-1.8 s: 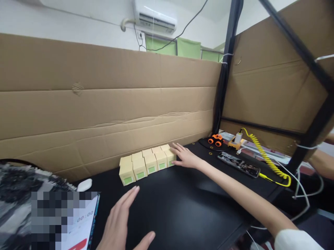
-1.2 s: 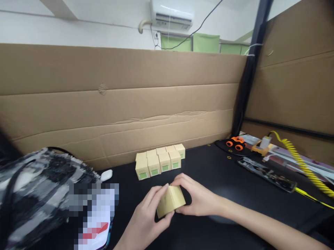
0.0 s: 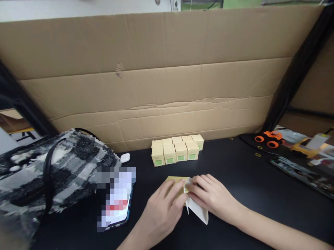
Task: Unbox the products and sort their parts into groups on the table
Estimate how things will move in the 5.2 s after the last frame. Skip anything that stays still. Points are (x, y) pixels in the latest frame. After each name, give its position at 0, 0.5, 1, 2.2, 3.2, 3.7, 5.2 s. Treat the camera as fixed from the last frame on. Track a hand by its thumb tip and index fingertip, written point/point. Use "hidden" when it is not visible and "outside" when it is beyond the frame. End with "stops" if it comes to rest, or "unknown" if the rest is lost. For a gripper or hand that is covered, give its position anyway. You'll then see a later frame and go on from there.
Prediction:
small tan carton with green label: (178, 187) (181, 191) (167, 173) (164, 169) (159, 169) (147, 167) (145, 158)
green plastic lid: hidden (187, 187) (201, 171) (199, 174) stops
clear plastic cup: hidden hidden (200, 178) (180, 199) (180, 202) (180, 202) (165, 184)
small yellow loop: hidden hidden (205, 166) (201, 168) (199, 170) (197, 171) hidden
left hand: (176, 200)/(187, 196) (178, 200)/(188, 192) (164, 180)/(156, 165) (181, 208)/(178, 186) (156, 169)/(157, 155) (147, 159)/(139, 159) (167, 191)/(175, 182)
right hand: (191, 195)/(188, 191) (194, 191)/(192, 191) (205, 164)/(205, 168) (200, 171)/(198, 163) (181, 172)/(178, 170) (156, 181)/(153, 165) (199, 179)/(196, 174)

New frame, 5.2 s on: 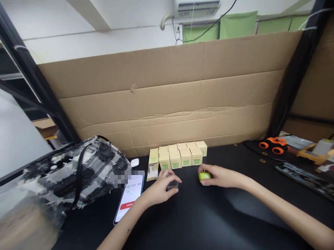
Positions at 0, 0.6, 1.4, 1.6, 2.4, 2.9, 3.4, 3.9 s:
green plastic lid: (205, 176) (191, 186) (187, 189) (187, 190) (192, 200) (201, 181) (203, 169) (193, 176)
clear plastic cup: (172, 185) (164, 181) stops
white rounded puff: hidden hidden hidden (185, 197) (190, 207) (197, 190) (193, 179) (193, 183)
left hand: (174, 191)/(181, 184) (198, 195)/(198, 186) (189, 186)/(188, 189) (195, 194)/(187, 188) (202, 207)/(187, 174) (205, 200)/(195, 178) (196, 180)/(191, 171) (195, 176)/(196, 174)
right hand: (204, 181)/(201, 177) (190, 199)/(187, 181) (192, 200)/(188, 186) (198, 201)/(183, 188) (207, 211)/(192, 204) (205, 192)/(200, 175) (202, 178)/(201, 164) (199, 175)/(198, 175)

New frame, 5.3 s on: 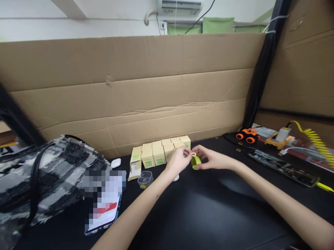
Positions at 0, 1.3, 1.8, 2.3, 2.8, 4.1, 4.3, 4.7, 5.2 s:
small tan carton with green label: (178, 146) (178, 146) (179, 152) (164, 188) (158, 196) (157, 189) (156, 190) (151, 188) (123, 150)
small yellow loop: (192, 153) (213, 160) (213, 161) stops
green plastic lid: hidden hidden hidden hidden (161, 188) (182, 189) stops
left hand: (194, 153)/(192, 152) (199, 175)/(200, 151) (179, 202)/(183, 204) (172, 196)/(167, 167) (162, 199)/(163, 187) (162, 190)/(156, 173) (162, 185)/(164, 180) (154, 176)/(156, 175) (120, 147)/(113, 141)
right hand: (197, 168)/(192, 155) (213, 164)/(210, 159) (178, 152)/(176, 146) (178, 191)/(168, 174) (175, 203)/(162, 203) (182, 203)/(175, 178) (176, 213)/(167, 213) (177, 207)/(180, 212) (154, 162)/(146, 161)

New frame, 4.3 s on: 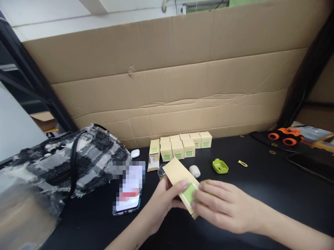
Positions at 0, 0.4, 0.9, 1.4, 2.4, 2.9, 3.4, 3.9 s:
small tan carton with green label: (183, 184) (177, 181) (144, 141) (137, 150) (140, 152) stops
green plastic lid: (209, 188) (209, 190) (209, 190) (209, 190) (190, 191) (201, 169) (201, 173) (193, 190)
clear plastic cup: (210, 197) (210, 199) (210, 201) (210, 201) (182, 196) (165, 189) (164, 183) (163, 177)
pale pink rounded puff: hidden hidden hidden hidden hidden (197, 175) (197, 180) (188, 195)
small yellow loop: hidden hidden (210, 187) (205, 185) (197, 182) hidden hidden hidden
left hand: (187, 180)/(186, 174) (177, 169)/(177, 168) (141, 137)/(134, 131) (135, 139)/(133, 136) (194, 208)/(191, 186) (165, 199)/(167, 186) (179, 175)/(177, 167) (196, 194)/(186, 185)
right hand: (205, 212)/(195, 210) (207, 206)/(208, 212) (179, 155)/(170, 153) (202, 173)/(197, 177) (196, 186)/(198, 189) (206, 159)/(208, 167) (205, 164)/(206, 169) (199, 204)/(191, 188)

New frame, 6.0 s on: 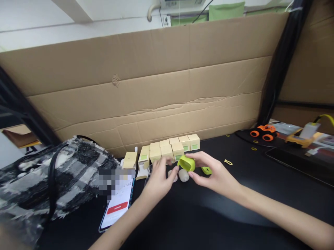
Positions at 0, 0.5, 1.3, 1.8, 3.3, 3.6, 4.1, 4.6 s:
small tan carton with green label: (178, 151) (178, 151) (178, 151) (178, 151) (178, 151) (178, 151) (178, 153) (179, 186)
green plastic lid: (186, 163) (180, 178) (182, 191) (201, 170) (194, 169) stops
small yellow loop: hidden (186, 174) (180, 183) (177, 189) (214, 151) (232, 161) stops
left hand: (180, 169)/(179, 167) (180, 182)/(185, 177) (187, 187)/(188, 189) (180, 190)/(179, 194) (185, 193)/(188, 196) (185, 196)/(188, 198) (185, 207)/(193, 210) (181, 194)/(178, 168)
right hand: (191, 174)/(185, 157) (185, 177)/(185, 176) (187, 189)/(188, 191) (200, 178)/(196, 166) (213, 153)/(214, 155) (224, 151)/(228, 155) (180, 156)/(176, 149) (188, 192)/(187, 174)

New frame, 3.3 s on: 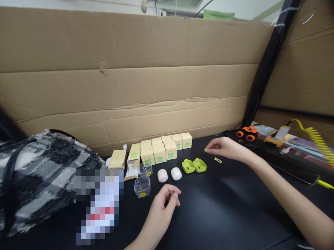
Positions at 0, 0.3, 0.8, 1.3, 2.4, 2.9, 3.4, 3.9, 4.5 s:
small tan carton with green label: (171, 150) (171, 150) (170, 151) (173, 188) (172, 182) (162, 176) (170, 181) (149, 176) (120, 147)
small yellow loop: (207, 150) (223, 159) stops
green plastic lid with loop and puff: hidden hidden hidden hidden (190, 173) (187, 192) stops
clear plastic cup: hidden hidden hidden hidden (188, 182) (187, 201) (186, 206) stops
left hand: (178, 193)/(180, 196) (178, 196)/(181, 198) (178, 208)/(186, 210) (175, 195)/(172, 167) (162, 186)/(166, 182) (164, 167)/(156, 162) (167, 175)/(167, 175) (150, 159)/(145, 159) (121, 140)/(121, 144)
right hand: (205, 152)/(206, 154) (215, 150)/(218, 153) (172, 154)/(168, 147) (182, 192)/(182, 173) (197, 162)/(197, 168) (192, 191)/(185, 186) (194, 202)/(185, 203) (195, 241)/(195, 246) (196, 206)/(185, 208)

